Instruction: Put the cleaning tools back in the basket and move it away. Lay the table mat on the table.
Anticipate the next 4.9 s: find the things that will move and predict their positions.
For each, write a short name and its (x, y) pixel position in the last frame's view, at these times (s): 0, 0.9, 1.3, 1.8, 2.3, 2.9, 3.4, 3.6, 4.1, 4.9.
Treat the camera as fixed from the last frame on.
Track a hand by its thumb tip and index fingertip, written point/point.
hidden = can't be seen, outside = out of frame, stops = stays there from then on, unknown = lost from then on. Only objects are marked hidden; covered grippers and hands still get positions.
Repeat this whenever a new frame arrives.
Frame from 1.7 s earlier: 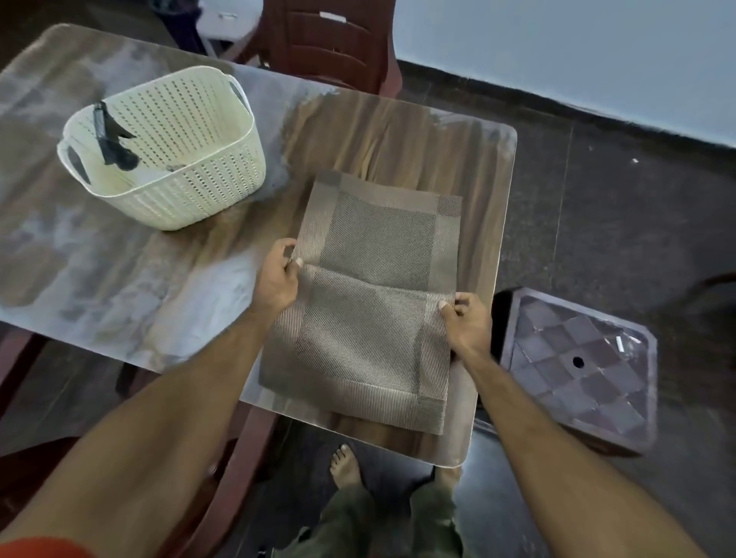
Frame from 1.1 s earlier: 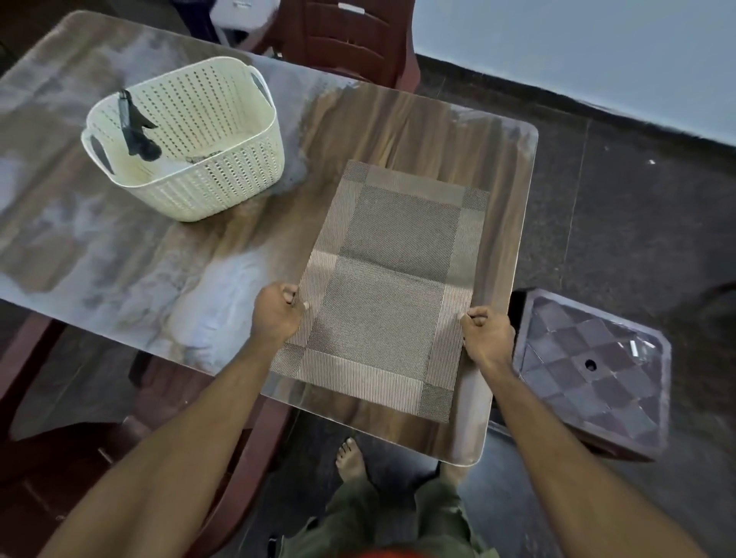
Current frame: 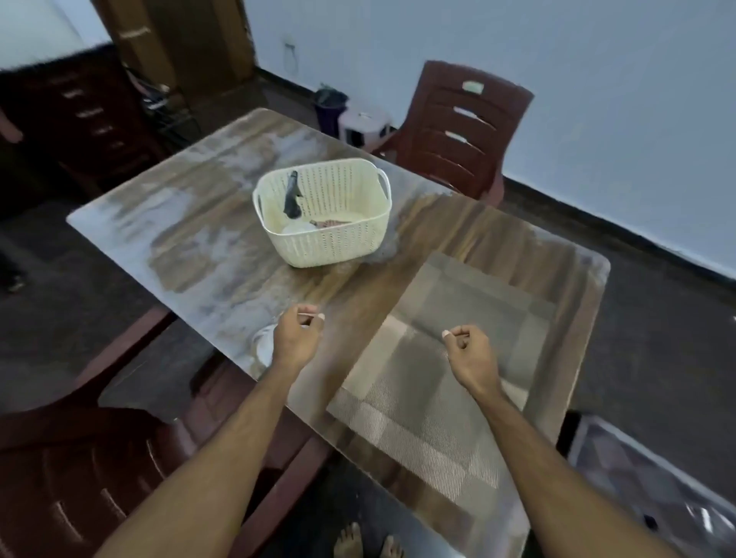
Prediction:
cream plastic basket: (324, 213) (323, 208) (324, 212) (360, 227) (558, 314) (710, 477) (637, 539) (638, 533) (650, 496) (666, 501)
left hand: (319, 314)/(317, 311) (250, 195)/(247, 200) (256, 203)/(262, 208) (290, 195)/(296, 203) (498, 242)/(503, 249) (651, 403)/(653, 405) (581, 481)/(583, 479) (585, 476)/(584, 476) (598, 438)/(598, 444) (493, 416)/(501, 403)
right hand: (447, 332)/(450, 340) (375, 177)/(381, 182) (379, 179)/(382, 189) (436, 205)/(430, 220) (685, 333)/(678, 350) outside outside outside outside (599, 475)/(596, 463)

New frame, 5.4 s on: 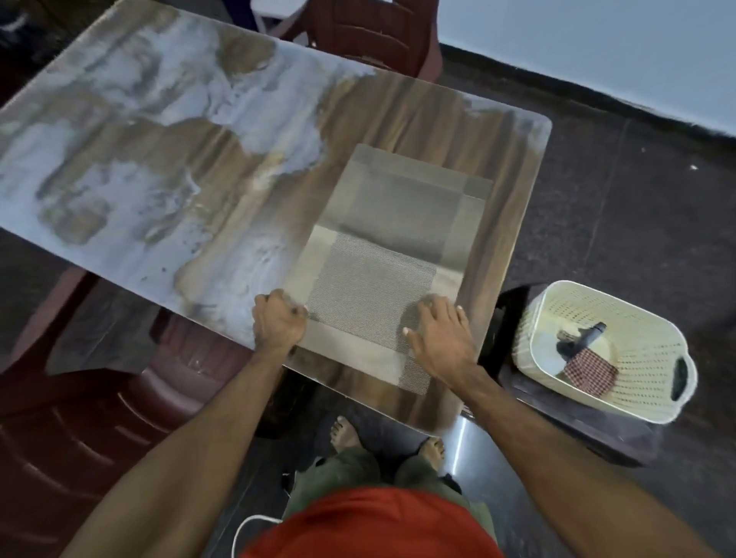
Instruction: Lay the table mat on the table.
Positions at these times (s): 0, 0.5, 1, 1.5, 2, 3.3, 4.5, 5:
grey-beige woven table mat: (389, 255) (360, 232) (351, 206) (345, 166) (333, 130) (294, 98) stops
grey-beige woven table mat: hidden (395, 276) (395, 276) (395, 276) (395, 276) (395, 276) (393, 264) (387, 289)
left hand: (301, 307)/(280, 295) (287, 307)/(266, 297) (316, 336)/(311, 316) (338, 296)/(329, 260) (339, 286)/(335, 254) (341, 287)/(336, 256) (340, 285)/(335, 256) (308, 289)/(305, 262)
right hand: (406, 326)/(418, 303) (388, 300)/(400, 268) (353, 285)/(377, 254) (360, 229)/(378, 202) (351, 185)/(368, 157) (322, 138)/(338, 113) (394, 224)/(408, 195) (399, 268)/(424, 241)

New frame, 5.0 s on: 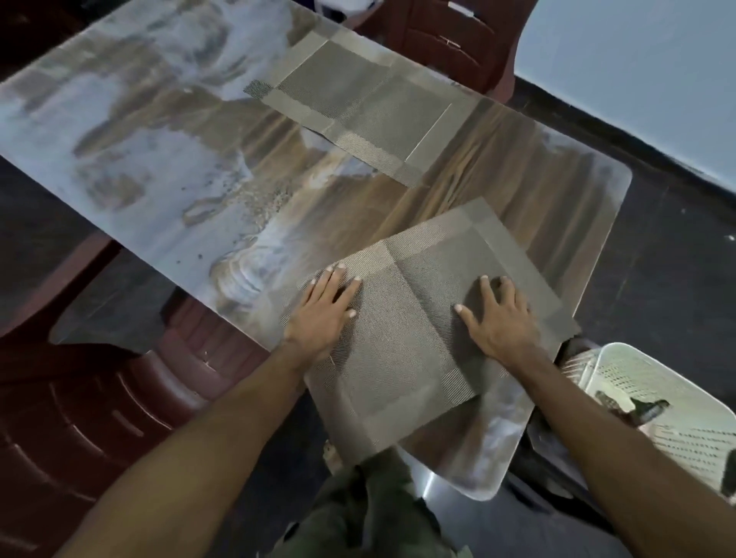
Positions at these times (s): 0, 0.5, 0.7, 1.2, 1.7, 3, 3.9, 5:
grey-beige woven table mat: (428, 316) (406, 305) (389, 300) (353, 300) (324, 287) (259, 230) (252, 224) (254, 222)
left hand: (355, 308)/(356, 277) (347, 305)/(331, 264) (360, 306)/(335, 266) (333, 302)/(299, 276) (323, 309)/(279, 273) (228, 246)/(206, 217) (224, 244)/(201, 217) (370, 172)/(354, 132)
right hand: (459, 303)/(487, 277) (441, 318)/(466, 293) (440, 318)/(458, 297) (430, 339)/(431, 303) (406, 337)/(405, 300) (302, 286)/(312, 248) (297, 281)/(306, 242) (411, 153)/(424, 136)

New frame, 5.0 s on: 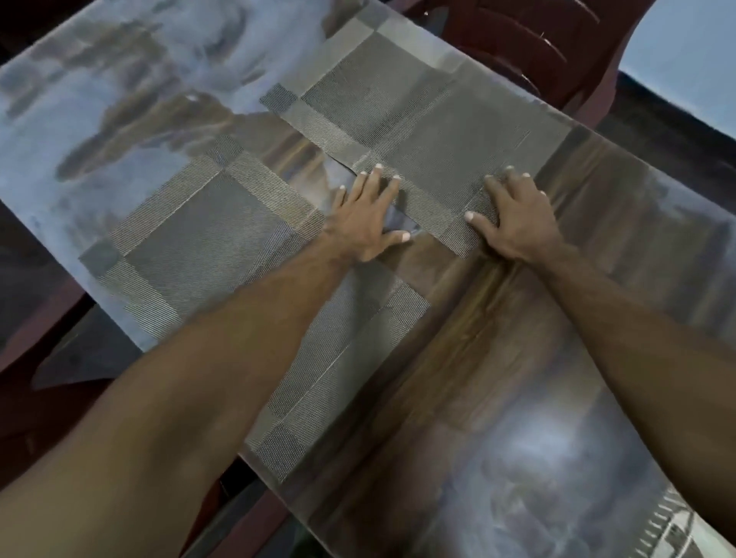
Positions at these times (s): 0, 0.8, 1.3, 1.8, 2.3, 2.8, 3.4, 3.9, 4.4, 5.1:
grey-beige woven table mat: (253, 282) (253, 282) (253, 282) (253, 282) (253, 282) (244, 290) (232, 291) (224, 296) (221, 296) (218, 295)
left hand: (410, 232)/(395, 174) (417, 235)/(401, 179) (417, 234)/(400, 180) (390, 228)/(369, 177) (174, 303)/(155, 257) (143, 335)/(140, 276) (138, 335)/(151, 274) (133, 339)/(146, 284) (135, 338)/(153, 270) (132, 340)/(148, 266)
right hand: (469, 212)/(489, 180) (477, 217)/(498, 184) (478, 218)/(496, 185) (471, 221)/(498, 188) (319, 370)/(351, 333) (310, 374)/(337, 349) (252, 407)/(298, 378) (265, 404)/(304, 390) (236, 421)/(292, 399) (228, 427)/(288, 397)

